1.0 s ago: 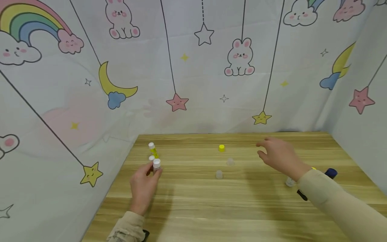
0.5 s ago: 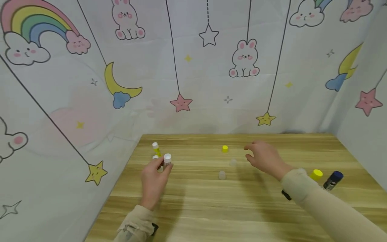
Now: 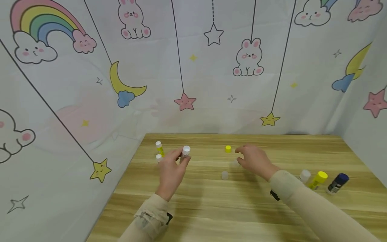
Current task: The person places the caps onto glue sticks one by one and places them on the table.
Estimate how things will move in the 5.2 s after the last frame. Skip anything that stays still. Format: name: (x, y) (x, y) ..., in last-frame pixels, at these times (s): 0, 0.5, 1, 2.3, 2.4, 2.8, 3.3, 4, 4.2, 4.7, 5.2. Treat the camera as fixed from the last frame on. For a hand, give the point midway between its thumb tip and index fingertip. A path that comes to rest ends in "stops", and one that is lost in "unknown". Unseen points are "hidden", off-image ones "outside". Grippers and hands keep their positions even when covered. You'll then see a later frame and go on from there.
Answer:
white glue stick: (185, 153) (193, 150) (198, 149) (206, 147) (206, 147) (206, 148) (210, 150) (211, 151) stops
clear cap: (236, 163) hidden hidden (236, 153) (235, 152) (232, 150) (230, 149) (227, 146) (226, 146) (225, 147) (224, 148)
left hand: (186, 152) (195, 148) (198, 149) (205, 148) (205, 148) (206, 149) (209, 150) (210, 151) (211, 152) stops
right hand: (233, 156) (230, 158) (229, 161) (228, 153) (227, 152) (225, 150) (223, 148) (221, 145) (220, 145) stops

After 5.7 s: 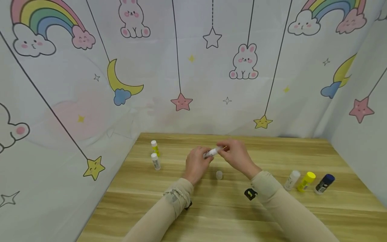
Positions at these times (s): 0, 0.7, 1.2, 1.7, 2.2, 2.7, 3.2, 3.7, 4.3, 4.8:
white glue stick: (210, 153) (211, 153) (213, 154) (215, 151) (213, 155) (221, 164) (228, 167) (236, 169) (248, 173) (258, 178)
clear cap: (219, 149) (217, 150) (218, 151) (219, 148) (220, 152) (228, 158) (235, 160) (243, 161) (253, 166) (262, 170)
left hand: (209, 154) (210, 154) (212, 155) (213, 153) (206, 152) (195, 148) (184, 146) (166, 147) (159, 150) (155, 149)
right hand: (213, 147) (212, 149) (213, 150) (214, 148) (213, 151) (220, 157) (227, 160) (233, 161) (245, 166) (255, 169)

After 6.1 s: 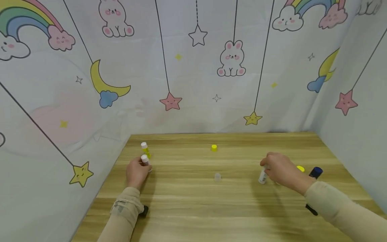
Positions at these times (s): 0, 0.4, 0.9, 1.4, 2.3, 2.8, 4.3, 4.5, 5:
white glue stick: (146, 162) (146, 161) (149, 158) (151, 156) (160, 154) (165, 154) (173, 154) (174, 154) (179, 154)
clear cap: (218, 177) (218, 177) (218, 177) (218, 177) (218, 177) (218, 177) (216, 171) (218, 169) (221, 163)
left hand: (146, 163) (147, 161) (149, 159) (151, 158) (160, 155) (164, 156) (173, 157) (174, 156) (178, 155)
right hand: (258, 168) (261, 168) (260, 169) (254, 166) (231, 164) (215, 169) (214, 171) (214, 168) (216, 163)

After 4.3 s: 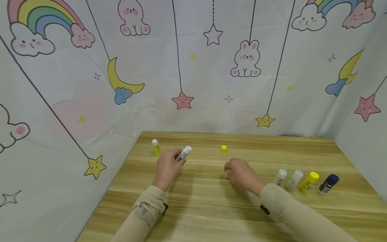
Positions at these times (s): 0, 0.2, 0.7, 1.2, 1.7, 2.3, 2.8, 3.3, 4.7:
white glue stick: (184, 153) (186, 152) (190, 152) (195, 152) (200, 153) (209, 155) (211, 155) (213, 155) (214, 156)
clear cap: (227, 172) (230, 170) (232, 164) (232, 156) (230, 151) (227, 149) (225, 150) (223, 150) (222, 152)
left hand: (183, 155) (184, 154) (188, 154) (193, 154) (199, 155) (205, 157) (207, 156) (208, 157) (211, 158)
right hand: (224, 172) (224, 169) (226, 164) (225, 156) (223, 151) (221, 148) (220, 148) (218, 149) (217, 150)

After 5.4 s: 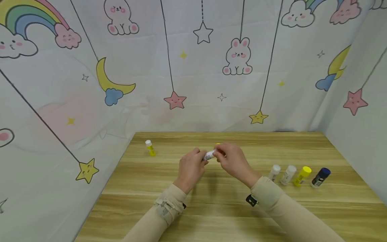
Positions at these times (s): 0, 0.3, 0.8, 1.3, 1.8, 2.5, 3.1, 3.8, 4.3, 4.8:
white glue stick: (209, 155) (210, 154) (209, 158) (214, 168) (223, 171) (237, 174) (250, 175) (258, 178) stops
clear cap: (215, 153) (215, 151) (216, 153) (220, 160) (229, 164) (242, 165) (253, 166) hidden hidden (262, 171)
left hand: (205, 157) (205, 157) (205, 157) (198, 153) (188, 148) (167, 139) (151, 140) (143, 138) (146, 144) (149, 146)
right hand: (210, 152) (210, 151) (209, 153) (214, 161) (221, 164) (234, 166) (246, 167) (254, 169) (252, 167) (241, 155)

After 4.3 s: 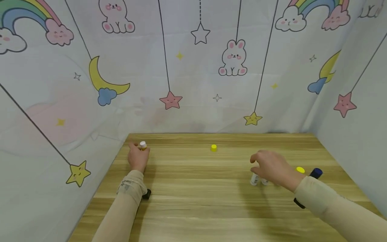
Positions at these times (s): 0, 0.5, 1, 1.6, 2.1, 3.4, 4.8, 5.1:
small yellow glue stick: (143, 147) (144, 147) (146, 145) (156, 140) (161, 141) (168, 144) (178, 146) (181, 146)
yellow cap: (213, 147) (213, 147) (213, 147) (213, 147) (213, 147) (212, 150) (206, 149) (205, 149)
left hand: (141, 145) (143, 147) (146, 144) (155, 140) (161, 140) (168, 143) (177, 145) (179, 145)
right hand: (247, 167) (237, 155) (222, 146) (212, 141) (209, 141) (209, 147) (200, 150) (199, 150)

